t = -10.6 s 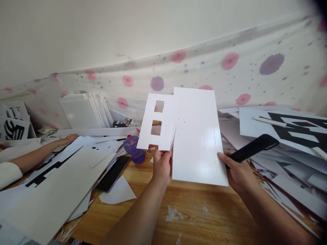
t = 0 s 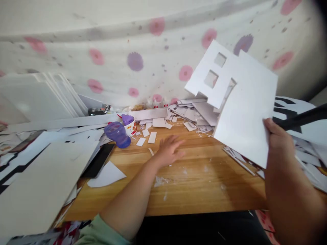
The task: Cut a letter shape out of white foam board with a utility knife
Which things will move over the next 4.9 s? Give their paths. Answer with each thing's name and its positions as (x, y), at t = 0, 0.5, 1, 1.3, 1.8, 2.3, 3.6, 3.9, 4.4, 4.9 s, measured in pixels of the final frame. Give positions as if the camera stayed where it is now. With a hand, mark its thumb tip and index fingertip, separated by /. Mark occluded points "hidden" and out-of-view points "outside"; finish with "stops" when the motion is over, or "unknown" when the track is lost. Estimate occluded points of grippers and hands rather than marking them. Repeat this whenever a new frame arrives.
black utility knife: hidden hidden (279, 131) (212, 137) (198, 146) (198, 147) (201, 155) (205, 157) (205, 160) (206, 160)
left hand: (185, 155)/(186, 143) (154, 130)/(159, 125) (174, 164)/(179, 149) (172, 162)/(174, 148) (170, 151)/(174, 149) (170, 151)/(174, 149) (171, 159)/(173, 149) stops

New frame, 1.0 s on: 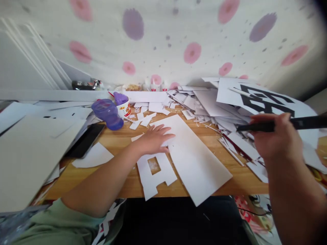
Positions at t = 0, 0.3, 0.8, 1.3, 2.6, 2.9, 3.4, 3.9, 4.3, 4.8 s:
black utility knife: (284, 125) (214, 125) (196, 134) (196, 135) (198, 143) (201, 145) (201, 148) (202, 149) (205, 151) (211, 154)
left hand: (168, 150)/(174, 136) (166, 149)/(169, 135) (165, 138)/(168, 136) (165, 138)/(168, 136) (165, 145)/(168, 136) stops
right hand: (275, 113)/(254, 120) (186, 129)/(187, 126) (173, 136)/(173, 136) (172, 137)/(173, 136) (173, 143)/(174, 141) (176, 145)/(177, 143) (177, 146)/(177, 144) (177, 146)/(177, 144) (180, 148)/(180, 146) (185, 151)/(184, 149)

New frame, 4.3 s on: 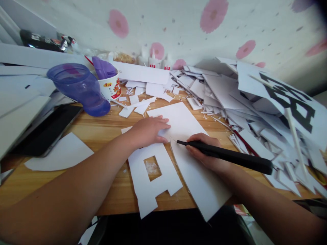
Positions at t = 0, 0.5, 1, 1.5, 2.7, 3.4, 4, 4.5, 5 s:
white foam board with cut-out letter shape: (174, 158) (174, 158) (174, 158) (174, 158) (174, 158) (189, 119) (191, 131) (203, 111) (188, 147)
black utility knife: (224, 154) (232, 160) (236, 157) (260, 137) (292, 174) (318, 174) outside (320, 177) (317, 132)
left hand: (166, 141)/(170, 128) (165, 141)/(169, 127) (165, 141)/(169, 127) (164, 140)/(169, 129) (168, 141)/(163, 121) (166, 120)/(163, 90) (148, 105)/(151, 78) (122, 82)/(105, 61) (76, 60)/(62, 44)
right hand: (188, 147)/(188, 144) (193, 151)/(193, 149) (196, 150)/(196, 146) (241, 125)/(238, 126) (254, 175)/(253, 174) unknown

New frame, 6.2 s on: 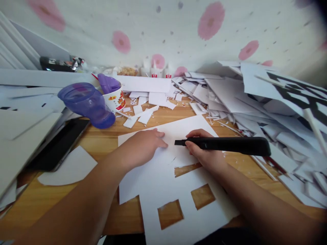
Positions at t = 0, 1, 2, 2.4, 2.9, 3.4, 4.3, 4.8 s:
white foam board with cut-out letter shape: (174, 176) (174, 176) (174, 176) (174, 176) (174, 176) (174, 176) (174, 175) (173, 162)
black utility knife: (223, 144) (217, 159) (233, 177) (245, 186) (251, 194) (256, 190) (260, 135) outside
right hand: (186, 142)/(187, 139) (179, 150)/(182, 145) (191, 161)/(192, 157) (197, 167)/(198, 162) (202, 172)/(201, 167) (205, 171)/(205, 167) (225, 127)/(228, 128) (275, 143)/(273, 145)

